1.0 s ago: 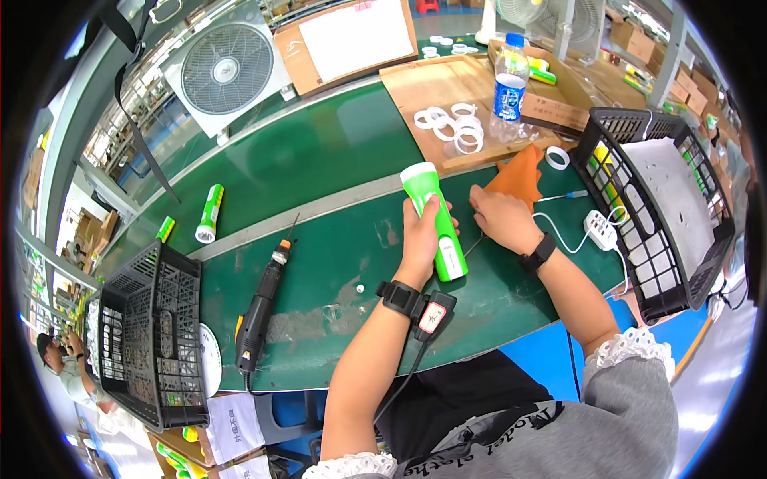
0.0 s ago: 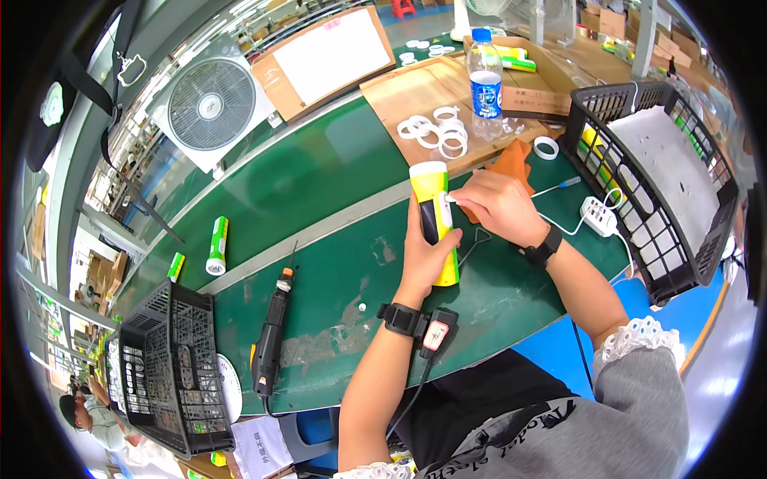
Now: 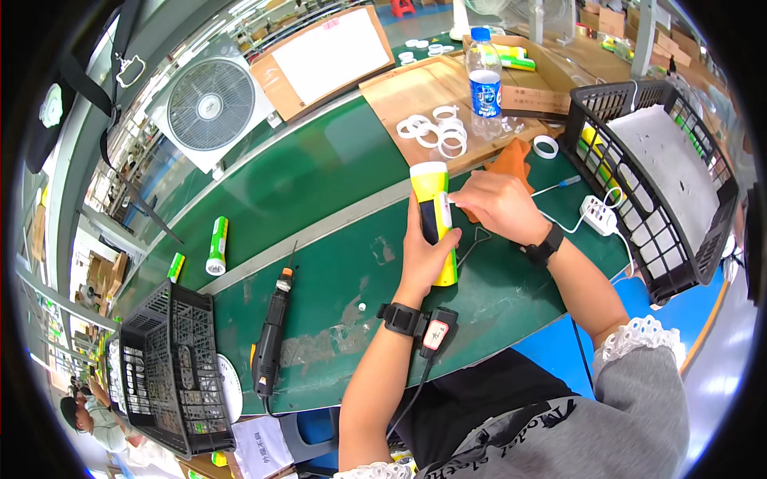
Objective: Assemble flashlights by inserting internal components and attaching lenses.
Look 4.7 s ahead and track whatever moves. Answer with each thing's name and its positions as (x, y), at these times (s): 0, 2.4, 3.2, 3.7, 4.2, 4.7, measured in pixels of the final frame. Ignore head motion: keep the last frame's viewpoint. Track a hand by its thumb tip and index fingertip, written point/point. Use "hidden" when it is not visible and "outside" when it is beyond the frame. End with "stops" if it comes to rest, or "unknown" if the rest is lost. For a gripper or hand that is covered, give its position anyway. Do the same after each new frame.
green and yellow flashlight: (218, 245) (218, 245) (218, 245) (237, 200) (422, 215) (413, 235)
white charging cable: (554, 223) (528, 212) stops
left hand: (459, 236)/(420, 192) (398, 207)/(413, 202) (432, 207)/(430, 201) (409, 205)/(409, 202) (406, 198)/(413, 186) (409, 209)/(418, 211)
right hand: (465, 201)/(460, 193) (630, 160)/(633, 151) (243, 258)/(231, 261) (242, 204)/(236, 184) (377, 174)/(410, 164) (429, 279)/(427, 249)

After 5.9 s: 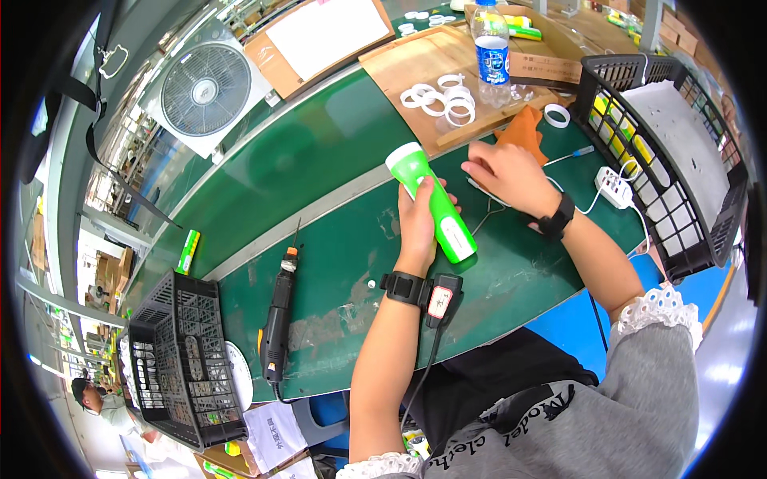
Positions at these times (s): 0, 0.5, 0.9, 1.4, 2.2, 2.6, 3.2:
green and yellow flashlight: (433, 205) (433, 203) (444, 194) (443, 194) (415, 189) (409, 192) (412, 169)
left hand: (426, 175)/(428, 174) (433, 178)/(434, 172) (467, 203)/(424, 155) (465, 208)/(420, 158) (388, 179)/(429, 177) (384, 182)/(413, 168) (407, 181)/(390, 156)
right hand: (466, 177)/(478, 171) (465, 171)/(455, 162) (464, 173)/(458, 165) (466, 175)/(460, 168) (456, 227)/(432, 214) (457, 218)/(460, 191) (459, 209)/(448, 176)

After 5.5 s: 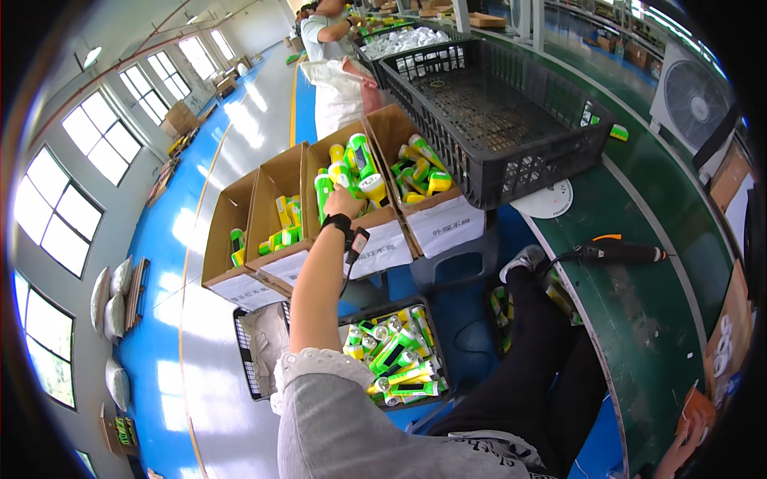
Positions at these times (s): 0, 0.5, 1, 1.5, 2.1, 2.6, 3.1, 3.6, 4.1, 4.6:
green and yellow flashlight: (342, 183) (460, 277) (536, 397) (540, 398) (537, 402) (537, 397) (350, 238) (328, 193) (298, 221) (390, 308)
left hand: (360, 200)/(337, 189) (476, 306)/(471, 279) (545, 377)/(547, 384) (543, 371)/(548, 384) (547, 386)/(543, 382) (547, 385)/(545, 377) (342, 225)/(340, 217) (338, 206)/(321, 206) (284, 208)/(288, 206) (381, 286)/(399, 297)
right hand: (689, 417)/(695, 409) (572, 402)/(583, 378) (529, 416)/(551, 387) (532, 419)/(553, 388) (525, 439)/(540, 422) (533, 417)/(549, 415) (545, 409)/(543, 410) (545, 407)/(542, 407) stops

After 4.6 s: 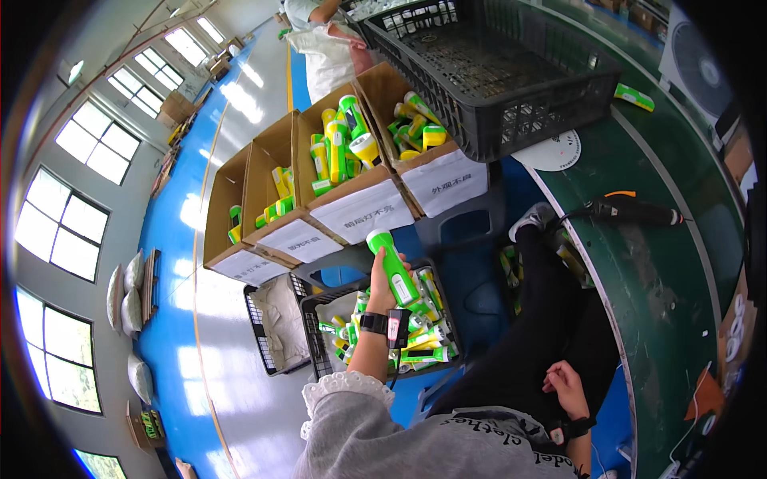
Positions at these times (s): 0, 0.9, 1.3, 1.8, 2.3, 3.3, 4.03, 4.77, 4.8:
green and yellow flashlight: (393, 269) (392, 242) (328, 210) (300, 159) hidden hidden hidden hidden hidden
green and yellow flashlight: (632, 97) (632, 97) (632, 97) (632, 97) (638, 101) (692, 318) (696, 329) (700, 343) (696, 342)
left hand: (382, 246)/(401, 257) (386, 216)/(401, 231) (304, 187)/(334, 196) (296, 166)/(297, 159) (387, 241)/(382, 234) (708, 302)/(705, 312) (710, 314)/(703, 321) (716, 333)/(710, 334) (714, 336)/(708, 336)
right hand: (551, 375)/(549, 373) (553, 373)/(551, 372) (548, 372)/(546, 371) (569, 410)/(570, 395) (645, 126)/(646, 117) (713, 327)/(724, 315) (668, 375)/(682, 368) (695, 367)/(705, 371) (700, 362)/(706, 369)

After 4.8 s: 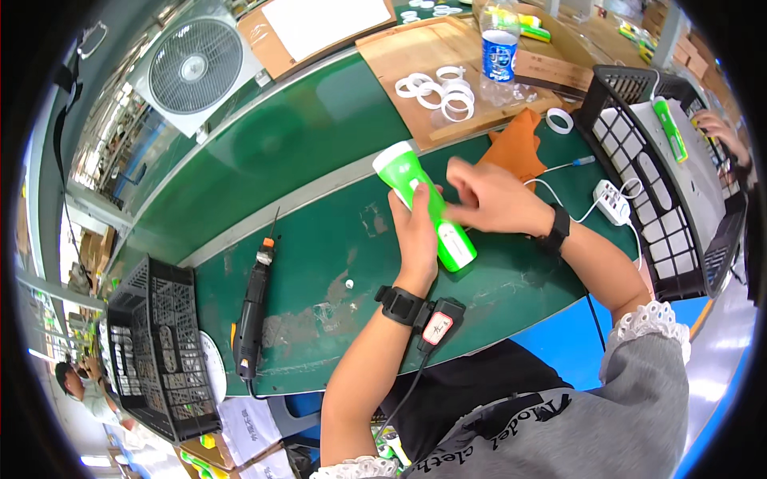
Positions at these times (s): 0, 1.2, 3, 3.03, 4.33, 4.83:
green and yellow flashlight: (425, 207) (435, 192) (401, 167) (403, 166) hidden hidden
white charging cable: (542, 182) (555, 190) (528, 195) stops
left hand: (417, 182)/(422, 183) (462, 212)/(408, 166) (398, 178)/(395, 160) (404, 180)/(398, 160) (419, 194)/(432, 194) (430, 190)/(441, 191)
right hand: (448, 212)/(465, 189) (465, 173)/(466, 162) (457, 209)/(455, 178) (457, 205)/(456, 172) (521, 71)/(518, 66) (529, 47)/(528, 42)

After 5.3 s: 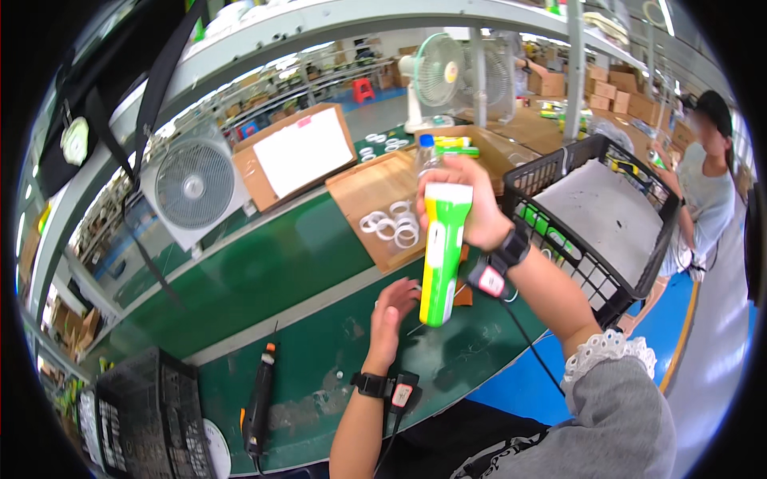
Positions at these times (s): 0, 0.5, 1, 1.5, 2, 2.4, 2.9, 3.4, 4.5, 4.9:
green and yellow flashlight: (442, 254) (375, 309) (367, 304) (361, 301) (354, 306) (349, 320) (346, 324) (349, 324) (364, 311) (368, 318)
white lens ring: (448, 193) (368, 294) (363, 286) (362, 282) (357, 284) (350, 260) (345, 249) (347, 249) hidden hidden
left hand: (398, 302)/(402, 282) (395, 305)/(374, 292) (388, 311)/(377, 290) (386, 306)/(365, 284) (374, 300)/(326, 275) (358, 302)/(329, 287) (344, 309)/(326, 290) (362, 314)/(342, 294) (374, 304)/(357, 290) (377, 310)/(361, 294)
right hand: (449, 150)/(423, 183) (355, 302)/(368, 284) (362, 303)/(355, 286) (386, 288)/(348, 286) (378, 295)/(338, 274) (359, 266)/(335, 249) (354, 278)/(328, 227) (350, 269)/(335, 224) outside outside

